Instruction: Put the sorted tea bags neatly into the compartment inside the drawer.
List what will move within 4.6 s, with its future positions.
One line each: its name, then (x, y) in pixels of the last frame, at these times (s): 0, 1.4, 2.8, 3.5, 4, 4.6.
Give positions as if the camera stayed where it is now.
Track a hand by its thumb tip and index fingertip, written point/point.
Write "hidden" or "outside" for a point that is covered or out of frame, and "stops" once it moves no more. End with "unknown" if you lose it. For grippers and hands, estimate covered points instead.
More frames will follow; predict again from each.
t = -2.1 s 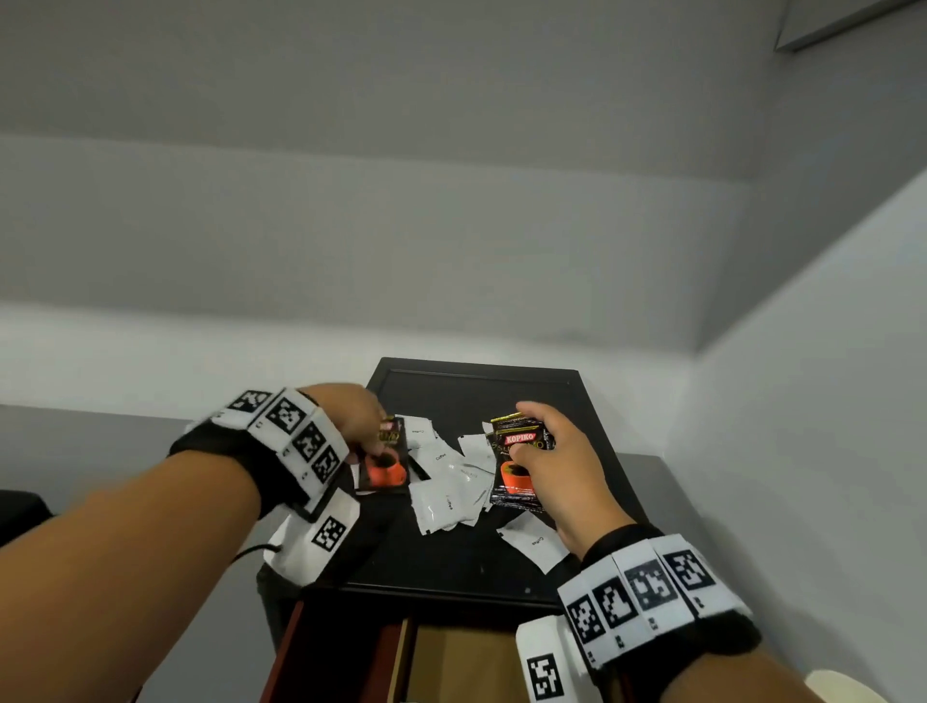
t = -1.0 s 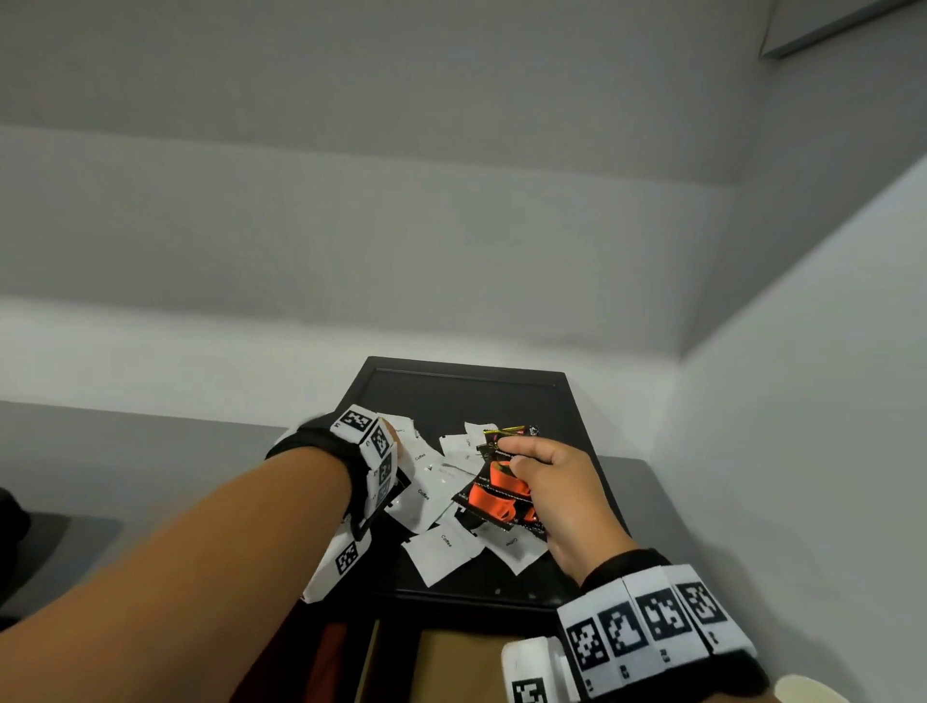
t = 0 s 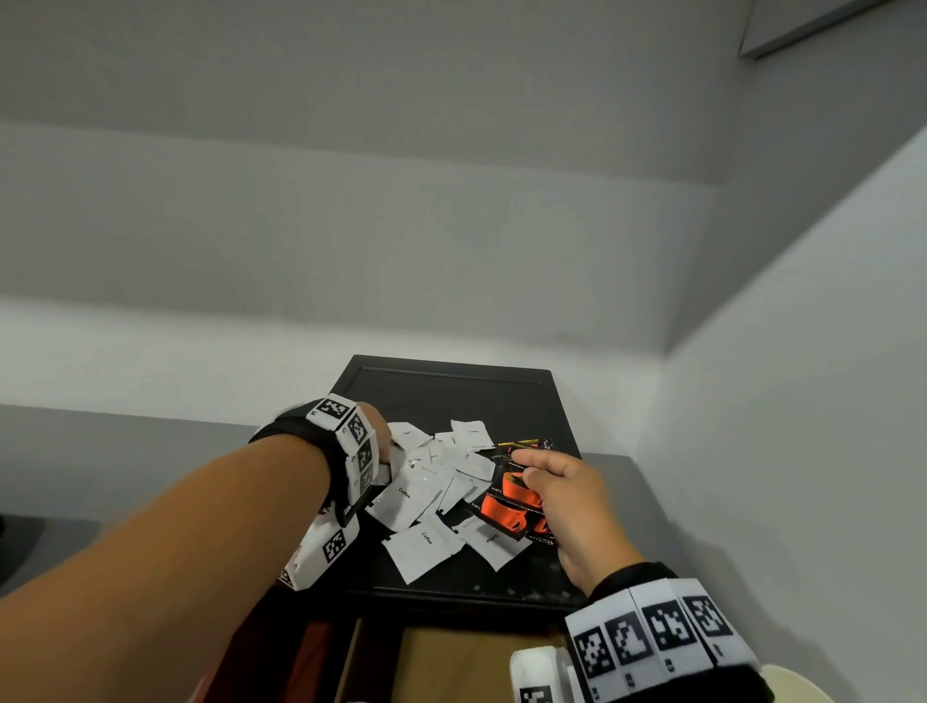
bunch of black and orange sachets: (516, 496) (527, 510) (528, 515) (535, 515) (531, 506) (533, 507)
black and orange sachet: hidden hidden (433, 422) (540, 481) hidden hidden
left hand: (379, 463)/(365, 457) (435, 446)/(414, 460) (432, 431)/(389, 420) (537, 495)/(538, 493) (394, 476)/(366, 467) (359, 424)/(350, 431)
right hand: (528, 469)/(507, 453) (541, 487)/(525, 463) (546, 488)/(535, 468) (538, 487)/(538, 466) (548, 483)/(551, 465) (544, 486)/(562, 436)

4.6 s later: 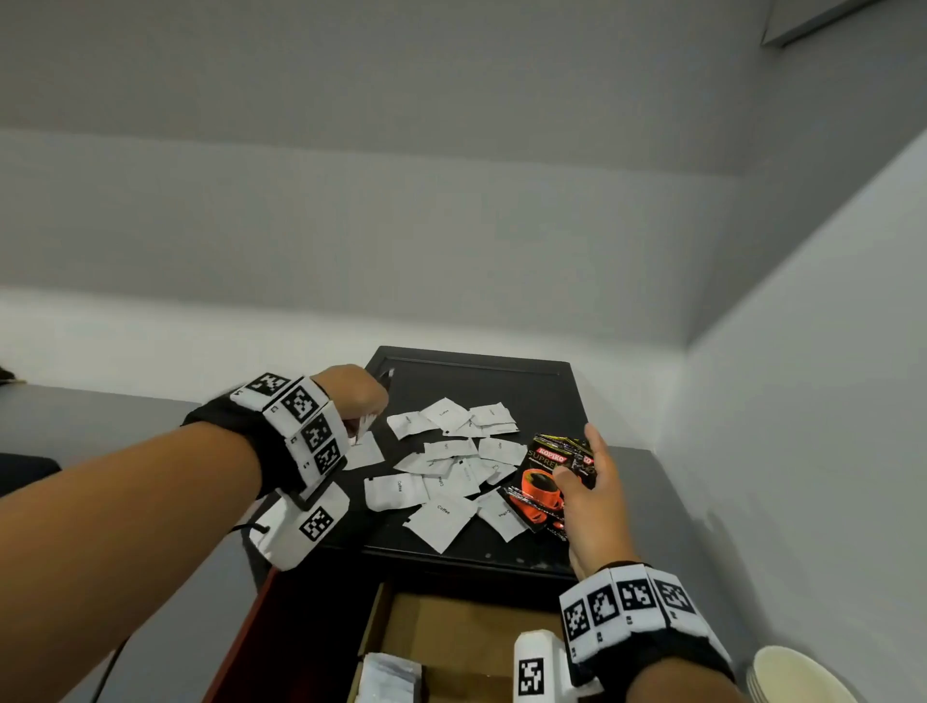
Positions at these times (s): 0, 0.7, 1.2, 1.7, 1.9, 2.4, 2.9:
bunch of black and orange sachets: (543, 486) (506, 496) (395, 582) (407, 549) (387, 553) (384, 557) (382, 563)
left hand: (382, 404)/(373, 411) (492, 496)/(485, 483) (394, 527)/(446, 521) (390, 576)/(439, 582) (366, 587)/(428, 588) (390, 533)/(437, 535) (373, 537)/(430, 540)
right hand: (555, 466)/(573, 419) (499, 477)/(509, 439) outside/(446, 460) (365, 655)/(456, 429) (302, 688)/(433, 420) outside/(440, 426) outside/(393, 421)

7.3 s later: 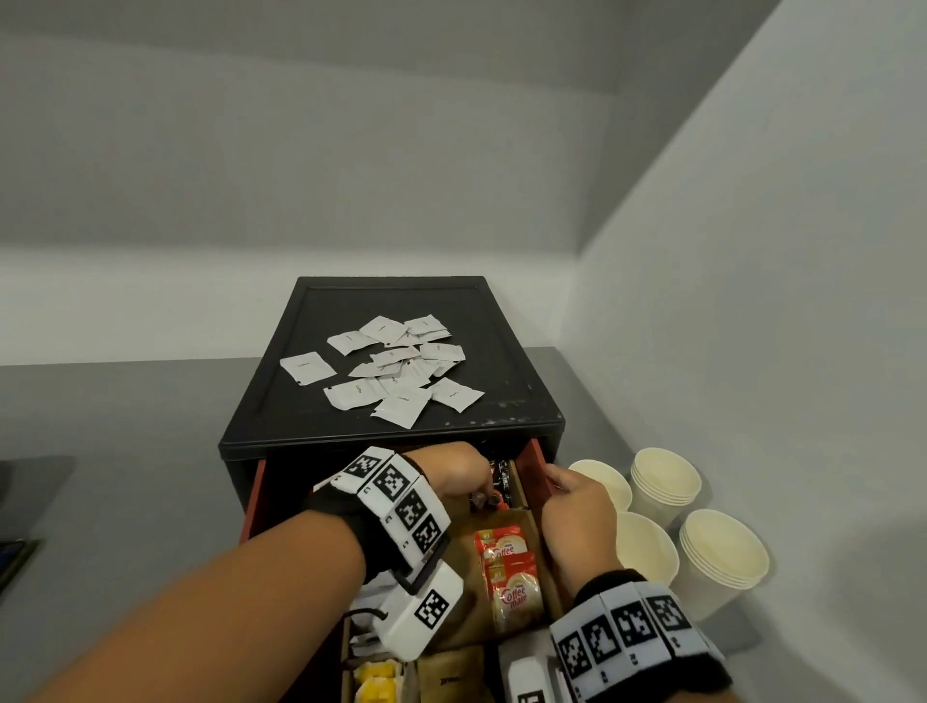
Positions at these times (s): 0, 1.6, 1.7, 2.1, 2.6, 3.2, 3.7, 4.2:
bunch of black and orange sachets: (498, 484) hidden hidden (480, 487) stops
right hand: (545, 491)/(530, 453) (393, 357)/(398, 339) (389, 368)/(395, 342) (400, 426)/(388, 364) (410, 402)/(404, 370) (400, 418)/(401, 381) (399, 454)/(403, 384) (420, 395)/(409, 377)

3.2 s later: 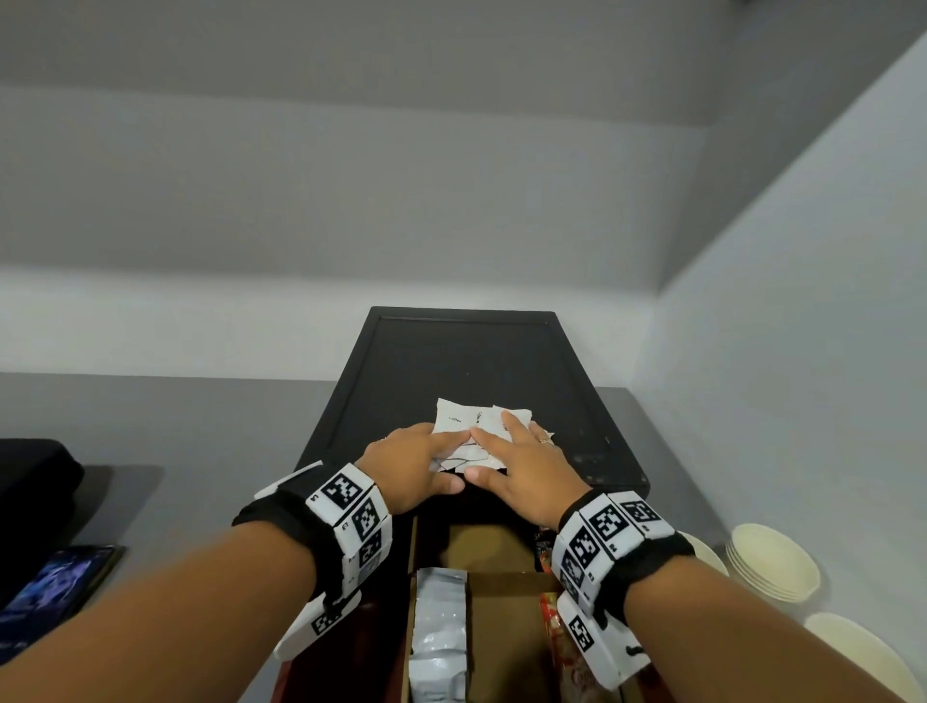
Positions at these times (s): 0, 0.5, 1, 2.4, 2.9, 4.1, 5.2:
pile of white packets: (485, 432) (482, 443) (490, 458) stops
bunch of white packets: hidden hidden (452, 431) (425, 516) (447, 525) (441, 547) (455, 537)
white packet: hidden hidden hidden (504, 518) (528, 524) (555, 527) (533, 506)
left hand: (463, 479)/(470, 425) (439, 471)/(459, 439) (435, 423)/(452, 424) (430, 505)/(449, 499) (449, 516)/(468, 508) (445, 535)/(464, 527) (454, 531)/(467, 514)
right hand: (468, 465)/(469, 423) (465, 504)/(471, 428) (489, 443)/(478, 420) (505, 536)/(497, 514) (530, 509)/(519, 502) (531, 482)/(510, 461) (498, 519)/(503, 546)

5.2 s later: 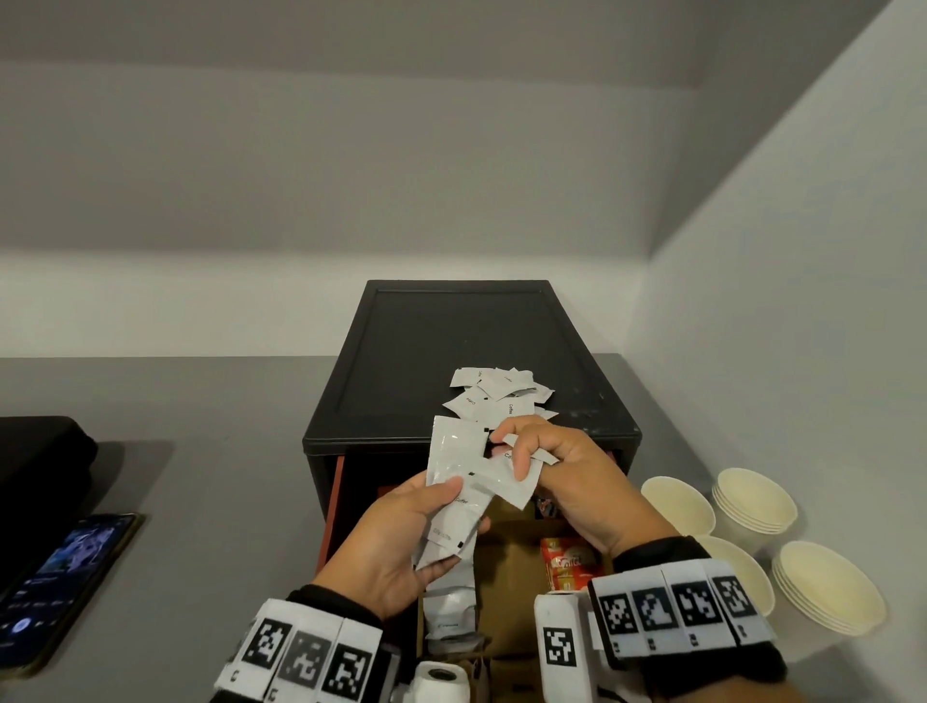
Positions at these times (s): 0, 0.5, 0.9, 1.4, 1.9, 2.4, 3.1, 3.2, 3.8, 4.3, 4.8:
bunch of white packets: (463, 483) (470, 478) (482, 477) (444, 464) (448, 473) (450, 484) (457, 493) (451, 493) (445, 474) (476, 482) (483, 480)
white packet: (536, 451) (534, 453) (532, 455) (530, 457) (504, 468) (495, 471) (521, 452) (532, 439) (527, 457) hidden hidden
left hand: (462, 478)/(473, 463) (476, 482)/(484, 460) (493, 469)/(492, 452) (446, 461)/(462, 443) (441, 470)/(458, 446) (446, 483)/(462, 456) (465, 482)/(472, 471) (455, 476)/(464, 471) (460, 465)/(469, 449) (483, 483)/(486, 455) (458, 471)/(477, 462)
right hand: (503, 466)/(509, 485) (510, 480)/(493, 490) (475, 466)/(486, 429) (480, 463)/(486, 439) (479, 475)/(468, 454) (459, 496)/(466, 470) (484, 470)/(477, 437) (497, 452)/(497, 421) (487, 470)/(494, 440) (464, 479)/(470, 449) (517, 447)/(511, 429)

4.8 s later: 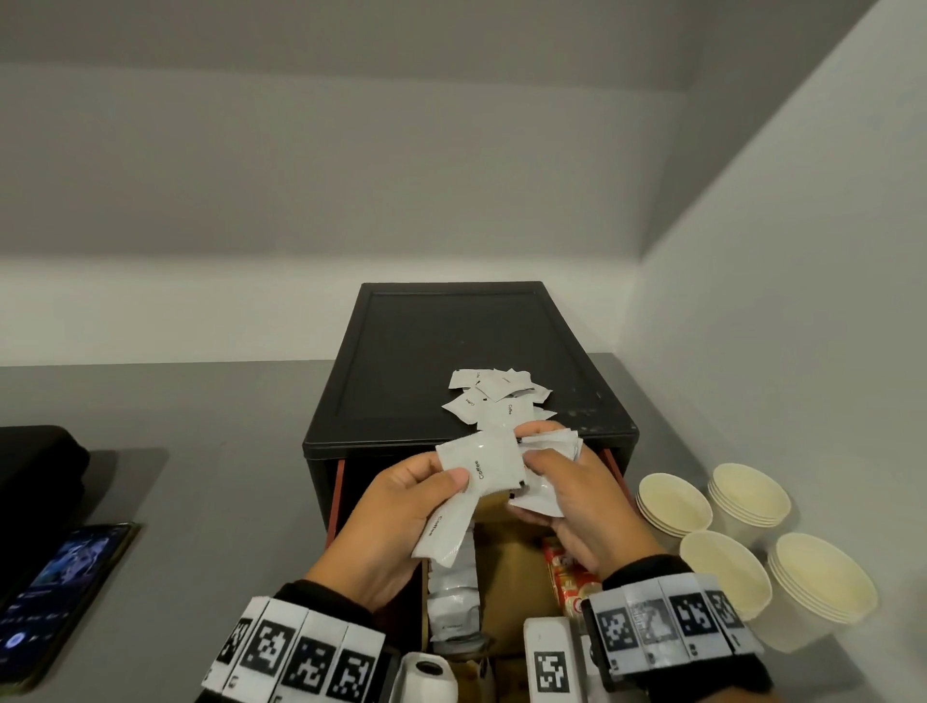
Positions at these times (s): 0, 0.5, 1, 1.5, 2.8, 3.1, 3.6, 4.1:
bunch of white packets: (485, 481) (506, 506) (507, 492) (508, 477) (475, 512) (453, 484) (470, 476) (493, 475)
left hand: (461, 472)/(479, 463) (472, 456)/(468, 480) (444, 483)/(457, 462) (518, 493)/(520, 486) (469, 479)/(496, 461) (436, 454)/(466, 444) (465, 461)/(495, 447) (484, 472)/(525, 451)
right hand: (519, 448)/(512, 429) (488, 499)/(477, 472) (503, 488)/(491, 437) (513, 438)/(482, 422) (457, 448)/(474, 422) (485, 518)/(475, 435) (485, 452)/(472, 476) (472, 542)/(484, 377)

